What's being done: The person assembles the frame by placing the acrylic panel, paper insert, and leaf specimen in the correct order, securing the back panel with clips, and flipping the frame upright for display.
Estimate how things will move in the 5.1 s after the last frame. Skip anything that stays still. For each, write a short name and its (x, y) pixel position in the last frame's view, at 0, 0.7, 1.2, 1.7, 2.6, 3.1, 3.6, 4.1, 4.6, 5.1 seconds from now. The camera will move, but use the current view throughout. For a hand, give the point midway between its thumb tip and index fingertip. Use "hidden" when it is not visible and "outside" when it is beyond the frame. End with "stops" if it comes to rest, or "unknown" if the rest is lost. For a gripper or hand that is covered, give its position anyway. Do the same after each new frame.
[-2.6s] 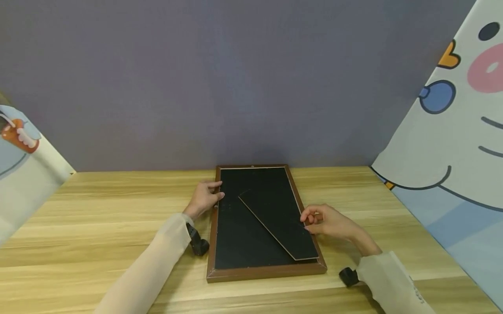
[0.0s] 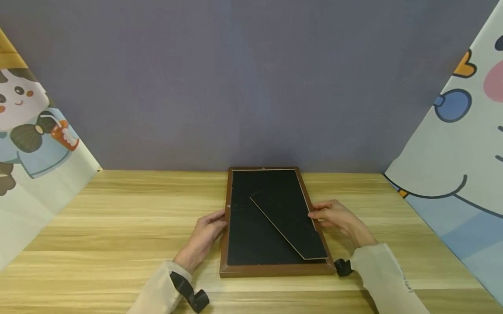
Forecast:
brown wooden picture frame with leaves: (270, 216) (268, 211) (266, 207) (265, 200) (261, 180) (261, 171) (261, 166) (262, 163) stops
left hand: (228, 218) (227, 215) (224, 213) (221, 206) (218, 192) (217, 184) (217, 178) (217, 174) (216, 170) (216, 170)
right hand: (314, 212) (313, 208) (311, 202) (310, 196) (311, 181) (311, 175) (311, 170) (311, 168) stops

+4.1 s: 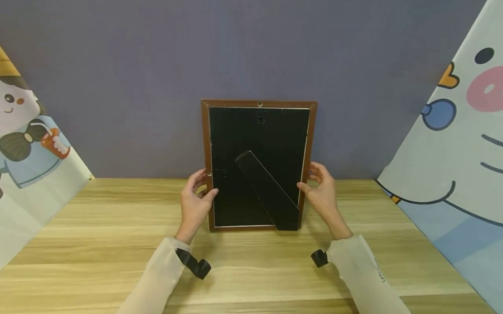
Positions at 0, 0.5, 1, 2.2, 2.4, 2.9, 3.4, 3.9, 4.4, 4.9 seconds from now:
right hand: (307, 174) (307, 173) (307, 173) (281, 192) (280, 195) (278, 201) (274, 208) (270, 215) (270, 222) (270, 228)

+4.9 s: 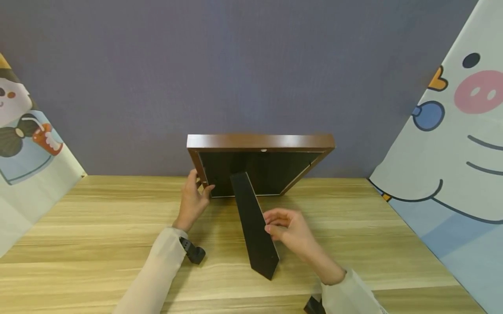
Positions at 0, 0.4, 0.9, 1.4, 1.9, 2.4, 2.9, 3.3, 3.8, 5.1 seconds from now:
left hand: (210, 179) (211, 181) (208, 184) (207, 184) (206, 188) (204, 194) (204, 200) (204, 204) (206, 211) (211, 221)
right hand: (266, 225) (267, 227) (269, 232) (270, 237) (277, 236) (285, 232) (289, 228) (290, 224) (293, 219) (299, 212)

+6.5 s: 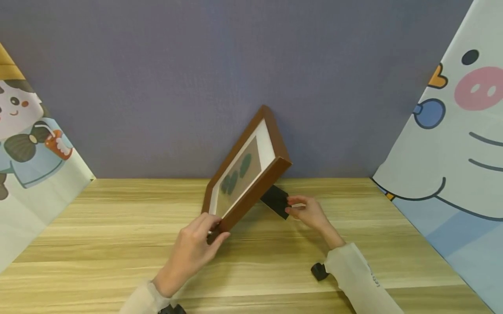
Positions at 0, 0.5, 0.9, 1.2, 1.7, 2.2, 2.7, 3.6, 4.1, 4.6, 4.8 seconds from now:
brown wooden picture frame with leaves: (242, 175) (241, 175) (239, 176) (237, 174) (238, 173) (238, 174) (243, 178) (249, 187) (247, 191) (246, 195) (244, 195)
left hand: (226, 230) (228, 231) (231, 230) (232, 228) (236, 226) (243, 227) (256, 229) (240, 209) (200, 185) (194, 185) (191, 187)
right hand: (289, 205) (288, 208) (287, 204) (282, 204) (270, 216) (262, 215) (267, 213) (282, 211) (286, 209) (289, 204) (290, 204)

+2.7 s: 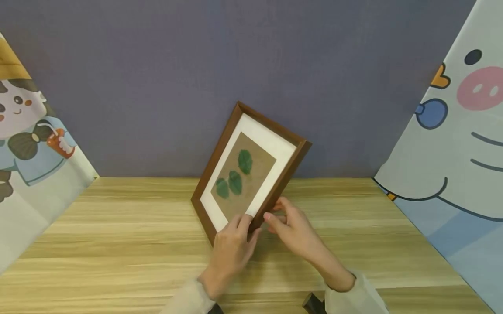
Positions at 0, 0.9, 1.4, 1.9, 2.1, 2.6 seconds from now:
brown wooden picture frame with leaves: (244, 178) (251, 187) (248, 190) (247, 194) (246, 194) hidden
left hand: (258, 229) (242, 209) (201, 184) (195, 184) (193, 186) unknown
right hand: (268, 212) (284, 210) (287, 209) (291, 203) (291, 204) unknown

